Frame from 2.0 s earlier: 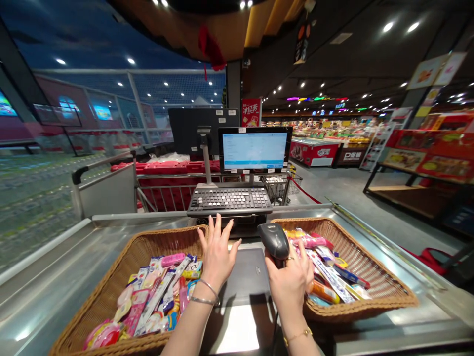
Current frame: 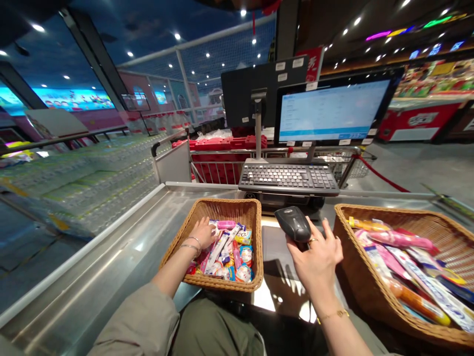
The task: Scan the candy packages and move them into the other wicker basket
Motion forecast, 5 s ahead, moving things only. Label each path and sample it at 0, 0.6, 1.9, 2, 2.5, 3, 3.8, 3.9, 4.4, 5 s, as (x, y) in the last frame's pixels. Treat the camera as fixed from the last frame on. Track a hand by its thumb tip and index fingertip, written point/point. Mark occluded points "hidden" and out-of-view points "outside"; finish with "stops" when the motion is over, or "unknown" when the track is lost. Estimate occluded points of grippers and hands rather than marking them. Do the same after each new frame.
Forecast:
black handheld barcode scanner: (293, 223) (295, 224) (296, 225) (297, 225) (298, 225) (299, 225) (302, 227) (302, 226) (307, 229) (304, 233)
pink candy tube with green cap: hidden hidden (226, 236) (226, 236) (219, 242) (221, 243) (236, 220) (242, 216) (262, 210) (272, 210)
left hand: (217, 237)/(215, 228) (223, 241)/(217, 238) (226, 219)/(219, 220) (225, 220)/(217, 222) (217, 225)/(207, 227) (217, 251)/(219, 239) (230, 225)/(227, 223) (236, 221)/(233, 219) (260, 217)/(254, 213) (268, 217)/(264, 214)
right hand: (291, 236)/(295, 232) (293, 237)/(297, 228) (294, 237)/(298, 231) (294, 237)/(298, 231) (294, 238)/(299, 230) (296, 238)/(300, 230) (301, 240)/(303, 235) (302, 240)/(304, 236) (308, 242)/(309, 235) (308, 247)/(308, 240)

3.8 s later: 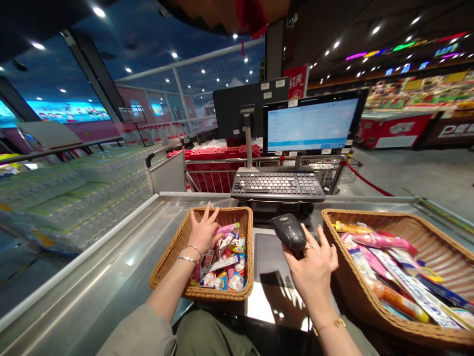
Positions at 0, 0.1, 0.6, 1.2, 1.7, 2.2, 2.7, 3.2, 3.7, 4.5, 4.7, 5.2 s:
black handheld barcode scanner: (289, 232) (289, 232) (293, 234) (291, 238) (290, 239) (300, 238) (338, 242) (375, 247) (410, 252) outside outside outside
pink candy tube with green cap: (228, 228) (234, 224) (253, 218) (262, 217) (263, 218) (270, 217) (294, 219) (318, 223) (338, 225) (368, 236) (373, 238) (394, 248)
left hand: (223, 234)/(220, 232) (229, 229)/(225, 227) (250, 224)/(245, 221) (257, 224)/(254, 222) (259, 224)/(255, 221) (266, 222)/(262, 219) (289, 226)/(284, 221) (312, 230)/(307, 222) (326, 229)/(322, 221) (350, 230)/(347, 226) (354, 231)/(352, 228) (370, 235)/(373, 232)
right hand: (288, 246)/(290, 241) (288, 245)/(291, 241) (294, 247)/(295, 240) (294, 252)/(295, 245) (293, 254)/(293, 247) (304, 254)/(304, 244) (338, 257)/(346, 241) (368, 260)/(381, 245) (399, 262)/(423, 252) (459, 273)/outside (472, 276)/outside outside

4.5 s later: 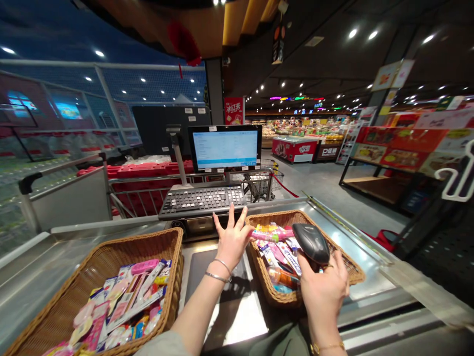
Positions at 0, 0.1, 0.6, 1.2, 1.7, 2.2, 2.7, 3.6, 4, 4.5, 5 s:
black handheld barcode scanner: (311, 243) (317, 244) (333, 247) (327, 245) (289, 241) (251, 242) (215, 243) (187, 254) (181, 258) stops
pink candy tube with green cap: (264, 236) (268, 237) (281, 241) (280, 246) stops
left hand: (254, 234)/(252, 232) (257, 234)/(256, 232) (268, 235)/(271, 232) (264, 233)/(264, 218) unknown
right hand: (301, 251)/(315, 249) (306, 251)/(320, 250) (319, 250)/(330, 258) (313, 249)/(323, 255) (278, 250)/(292, 245) unknown

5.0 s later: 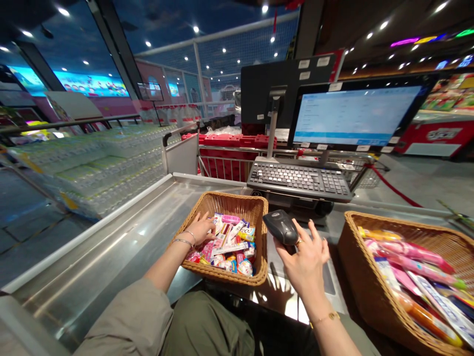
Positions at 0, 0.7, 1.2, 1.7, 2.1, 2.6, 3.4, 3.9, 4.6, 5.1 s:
black handheld barcode scanner: (281, 227) (282, 227) (283, 227) (284, 228) (285, 228) (287, 228) (298, 229) (309, 232) (323, 236) (323, 236)
flat pink candy packet: hidden (225, 236) (221, 237) (224, 239) (224, 239) (236, 223) (260, 211) (277, 211) (290, 211) (291, 211)
left hand: (216, 238)/(212, 237) (226, 214)/(220, 219) (216, 223)/(213, 216) (215, 250)/(225, 228) (218, 250)/(224, 230) (234, 234)/(232, 215) (257, 218)/(251, 203) (275, 221)/(269, 200) (286, 221)/(281, 200) (287, 222)/(283, 201)
right hand: (280, 240)/(282, 236) (282, 240)/(284, 235) (283, 241)/(284, 234) (284, 241)/(285, 235) (286, 242)/(287, 234) (288, 241)/(289, 235) (296, 242)/(299, 241) (307, 246)/(312, 241) (324, 248)/(327, 244) (322, 251)/(327, 244)

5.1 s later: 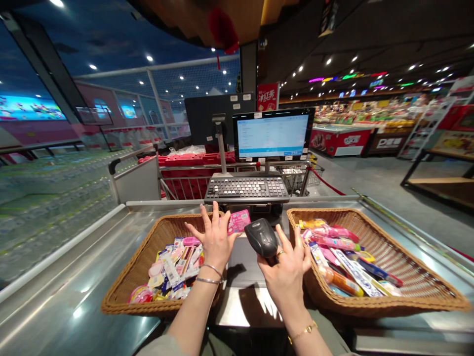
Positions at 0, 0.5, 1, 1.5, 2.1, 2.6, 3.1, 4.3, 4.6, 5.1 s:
black handheld barcode scanner: (261, 238) (261, 239) (267, 239) (294, 238) (341, 243) (377, 246) (399, 252) (370, 246) (334, 239) (277, 236)
flat pink candy packet: (238, 222) (239, 221) (241, 222) (258, 223) (290, 229) (313, 234) (328, 241) (321, 253) stops
left hand: (237, 232)/(230, 213) (237, 232)/(230, 214) (239, 233)/(233, 213) (255, 233)/(248, 212) (287, 239)/(280, 215) (307, 245)/(305, 219) (313, 244)/(322, 223) (300, 241)/(294, 217) (277, 239)/(273, 216) (244, 244)/(236, 220)
right hand: (262, 252)/(265, 244) (263, 253)/(264, 244) (268, 254)/(271, 247) (293, 250)/(299, 244) (335, 253)/(352, 239) (365, 255)/(387, 247) (384, 256)/(404, 256) (356, 252)/(378, 250) (324, 248)/(345, 240) (273, 248)/(284, 235)

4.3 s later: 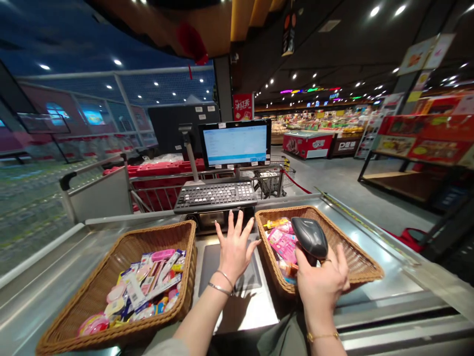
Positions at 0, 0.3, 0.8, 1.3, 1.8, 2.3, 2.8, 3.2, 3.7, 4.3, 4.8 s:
black handheld barcode scanner: (310, 238) (283, 236) (237, 240) (209, 246) (203, 249) (202, 249) (203, 249) (204, 249) (204, 248) (208, 247) (210, 248)
white and blue candy stick pack: (167, 268) (167, 268) (167, 268) (167, 268) (167, 268) (167, 268) (167, 268) (167, 268) (166, 270) (163, 256) (176, 243)
left hand: (259, 242)/(253, 220) (240, 242)/(235, 221) (209, 252)/(201, 229) (178, 261)/(170, 241) (147, 276)/(149, 252) (127, 292)/(144, 271) (129, 296)/(144, 285) (136, 295)/(146, 284) (139, 290)/(147, 282) (150, 266)/(152, 260) (167, 254)/(164, 251)
right hand: (298, 246)/(317, 241) (274, 245)/(292, 236) (232, 252)/(243, 238) (206, 259)/(213, 251) (201, 262)/(206, 255) (198, 262)/(205, 258) (199, 261)/(206, 252) (200, 261)/(207, 251) (202, 260)/(208, 253) (204, 260)/(211, 256) (208, 262)/(212, 253)

